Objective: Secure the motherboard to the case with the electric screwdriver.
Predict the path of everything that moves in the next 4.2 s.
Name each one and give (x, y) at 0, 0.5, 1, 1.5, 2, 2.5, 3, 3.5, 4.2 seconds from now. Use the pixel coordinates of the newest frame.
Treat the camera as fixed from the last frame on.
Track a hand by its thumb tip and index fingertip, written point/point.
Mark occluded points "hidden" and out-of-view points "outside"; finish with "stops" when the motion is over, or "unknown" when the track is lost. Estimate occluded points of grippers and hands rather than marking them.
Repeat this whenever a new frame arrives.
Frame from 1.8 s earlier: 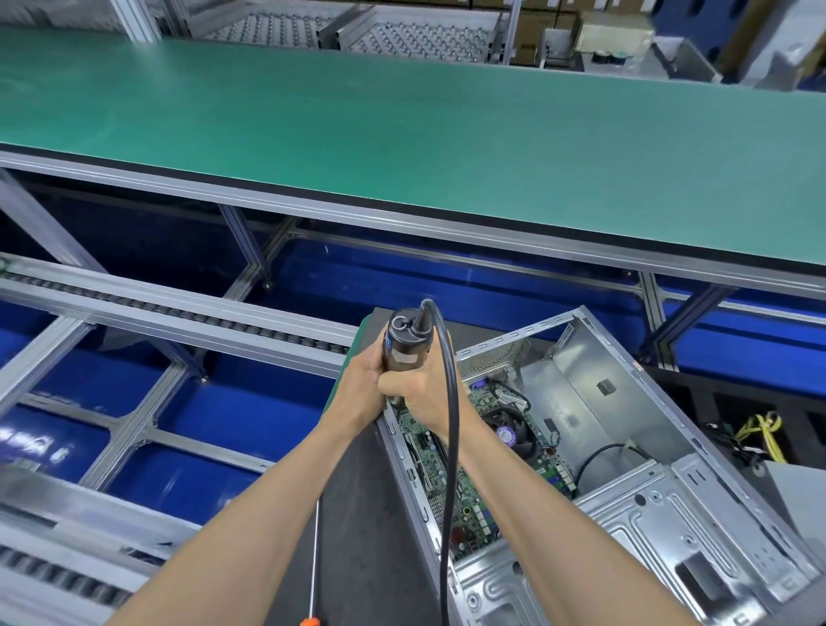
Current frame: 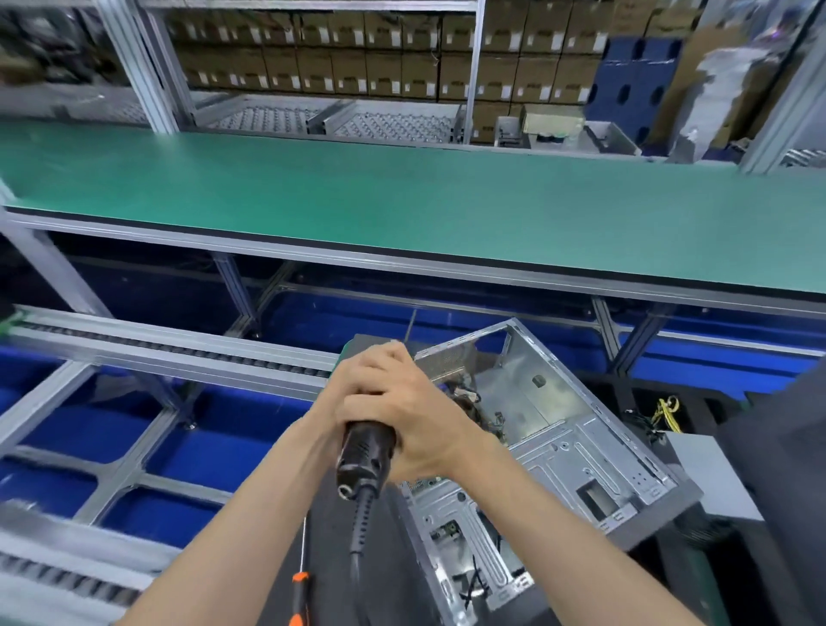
black electric screwdriver: (369, 439) (321, 553) (343, 535) (349, 548) (350, 566) (286, 610) outside outside outside
orange-handled screwdriver: (301, 581) (301, 581) (301, 581) (301, 582) (324, 564) (255, 607) outside outside outside
right hand: (352, 438)/(338, 417) (336, 522)/(315, 510) (334, 570)/(334, 530) (336, 548)/(357, 514) (332, 557)/(348, 536) (238, 610)/(258, 584) outside outside outside

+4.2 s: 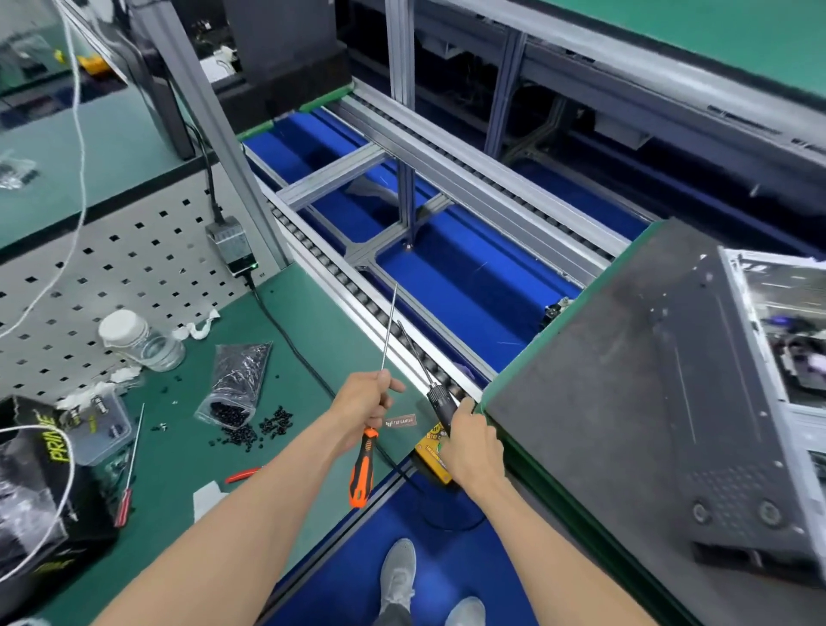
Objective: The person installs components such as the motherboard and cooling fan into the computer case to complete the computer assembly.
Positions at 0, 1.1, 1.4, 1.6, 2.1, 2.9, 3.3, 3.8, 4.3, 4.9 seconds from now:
black electric screwdriver: (452, 419) (685, 426) (800, 505) outside outside outside (786, 544) (636, 411) stops
orange-handled screwdriver: (369, 439) (617, 384) (690, 431) (741, 456) outside (761, 489) (621, 448) (543, 364) (557, 382) (558, 390)
left hand: (381, 371)/(398, 390) (643, 298)/(655, 317) (736, 349)/(751, 382) (800, 371)/(813, 410) outside (814, 396)/(824, 436) (646, 399)/(657, 404) (567, 325)/(572, 337) (587, 349)/(572, 354) (599, 352)/(597, 349)
right hand: (458, 435)/(467, 407) (627, 390)/(641, 382) (727, 454)/(734, 439) (770, 483)/(784, 471) outside outside (728, 490)/(751, 494) (611, 379)/(631, 386) (614, 383)/(634, 392) (620, 380)/(645, 382)

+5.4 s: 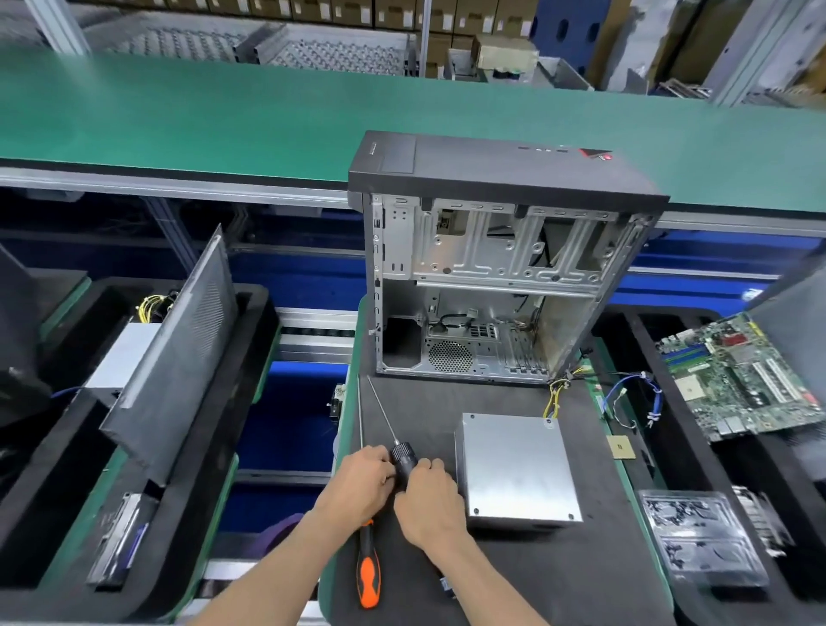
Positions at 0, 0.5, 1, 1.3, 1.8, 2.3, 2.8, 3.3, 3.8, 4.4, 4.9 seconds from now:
black electric screwdriver: (421, 510) (417, 507) (419, 510) (423, 486) stops
grey power supply with cables: (518, 471) (518, 471) (518, 471) (518, 471) (496, 469) (492, 474) (550, 469) (650, 425) (682, 370) (655, 361) (648, 356)
left hand: (392, 470)/(387, 477) (383, 471)/(385, 472) (389, 439)/(390, 445) (440, 416)/(442, 415) (505, 408)/(493, 413) (510, 410)/(510, 426) (566, 404)/(562, 416) (608, 386)/(598, 378) (568, 413)/(571, 399) stops
right hand: (406, 486)/(418, 468) (400, 483)/(423, 440) (404, 462)/(411, 436) (459, 430)/(457, 404) (556, 419)/(561, 421) (560, 412)/(556, 422) (630, 400)/(627, 413) (713, 326)/(687, 346) (699, 297)/(688, 306) (649, 299)/(647, 301) (643, 294)/(648, 293)

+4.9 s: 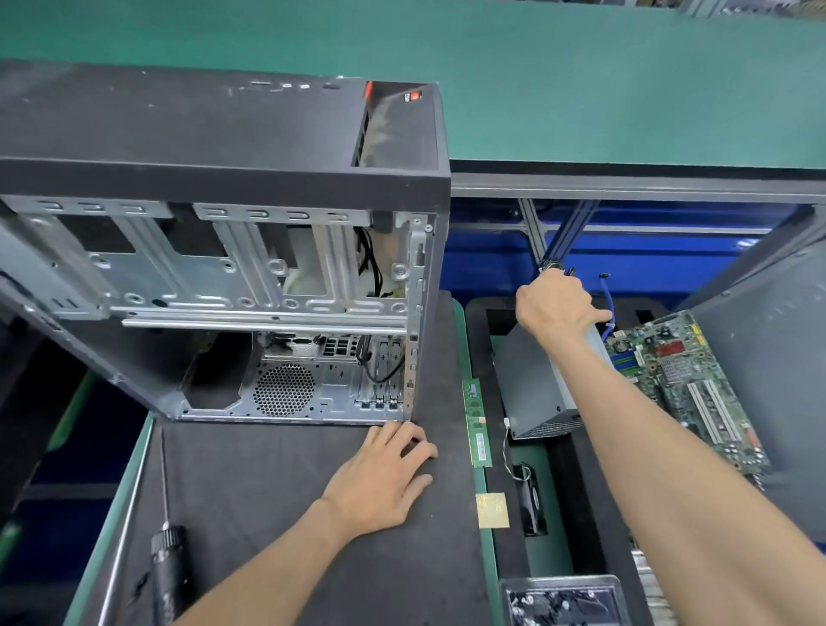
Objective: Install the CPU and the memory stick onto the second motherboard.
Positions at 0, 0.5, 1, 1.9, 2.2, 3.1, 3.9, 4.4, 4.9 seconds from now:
green motherboard with blue slots: (687, 394) (687, 394) (687, 394) (655, 401) (652, 400) (729, 477) (475, 619) (351, 571) (341, 587)
left hand: (429, 474)/(429, 455) (428, 473)/(428, 453) (427, 473)/(426, 455) (428, 475)/(427, 455) (428, 475)/(430, 456) (428, 495)/(433, 469) (355, 576)/(360, 556) (268, 581)/(247, 549) (251, 554)/(239, 556)
right hand: (540, 298)/(542, 300) (509, 329)/(511, 333) (509, 338)/(519, 336) (714, 435)/(761, 434) (696, 423)/(738, 433) (820, 506)/outside outside (420, 614)/(440, 618) (389, 582)/(425, 590)

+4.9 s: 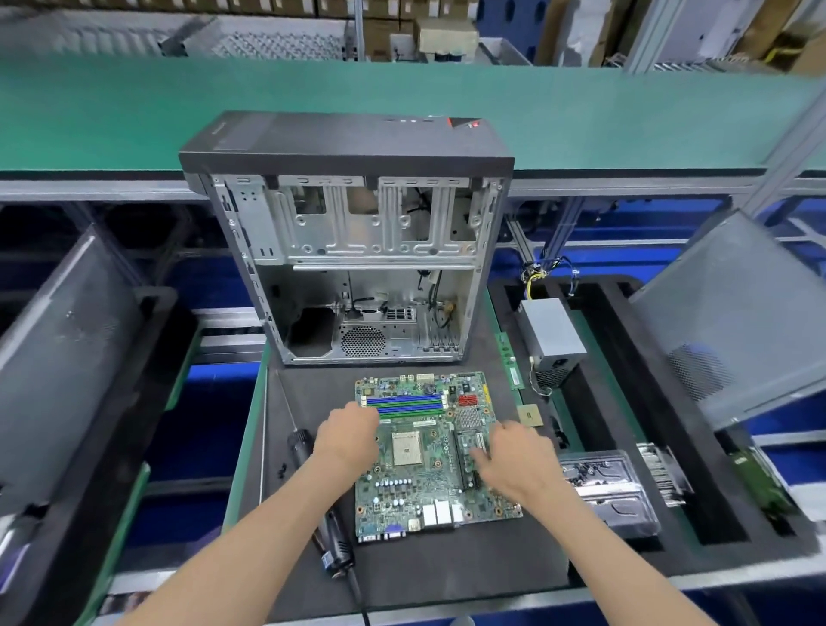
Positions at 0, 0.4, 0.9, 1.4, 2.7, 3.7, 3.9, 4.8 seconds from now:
square CPU chip: (529, 416) (529, 416) (529, 416) (529, 416) (429, 452) (410, 456) (410, 455) (410, 448)
left hand: (364, 438)/(361, 434) (419, 466)/(418, 423) (418, 468)/(415, 424) (418, 463)/(425, 429) (411, 470)/(414, 425) (410, 472)/(407, 437) (410, 472)/(407, 441) (399, 445)/(403, 435)
right hand: (469, 440)/(493, 446) (416, 462)/(423, 433) (418, 407)/(428, 404) (464, 410)/(464, 397) (430, 465)/(430, 426) (411, 469)/(409, 430) (410, 469)/(405, 431) (415, 435)/(403, 427)

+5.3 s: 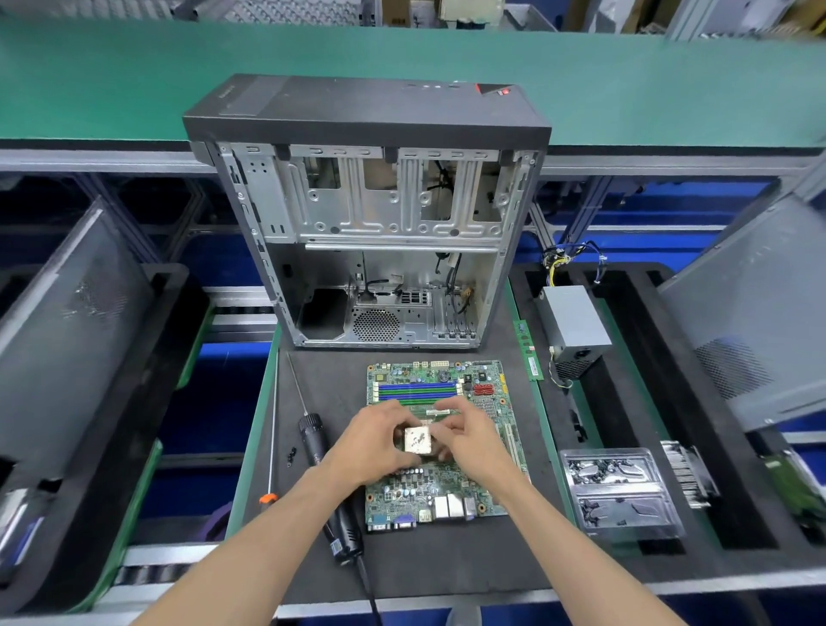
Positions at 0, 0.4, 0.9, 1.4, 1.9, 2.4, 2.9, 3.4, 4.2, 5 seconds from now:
left hand: (422, 458)/(419, 423) (430, 454)/(422, 416) (429, 451)/(415, 414) (432, 448)/(421, 413) (431, 448)/(421, 421) (424, 428)/(420, 416) (427, 438)/(419, 417) (426, 439)/(420, 419) (427, 438)/(426, 418) (373, 372)/(371, 381)
right hand: (434, 426)/(434, 407) (468, 432)/(459, 418) (469, 432)/(458, 418) (468, 434)/(458, 418) (468, 435)/(457, 418) (462, 431)/(448, 414) (456, 427)/(434, 422) (451, 460)/(434, 454) (529, 381)/(526, 365) (542, 367)/(546, 358)

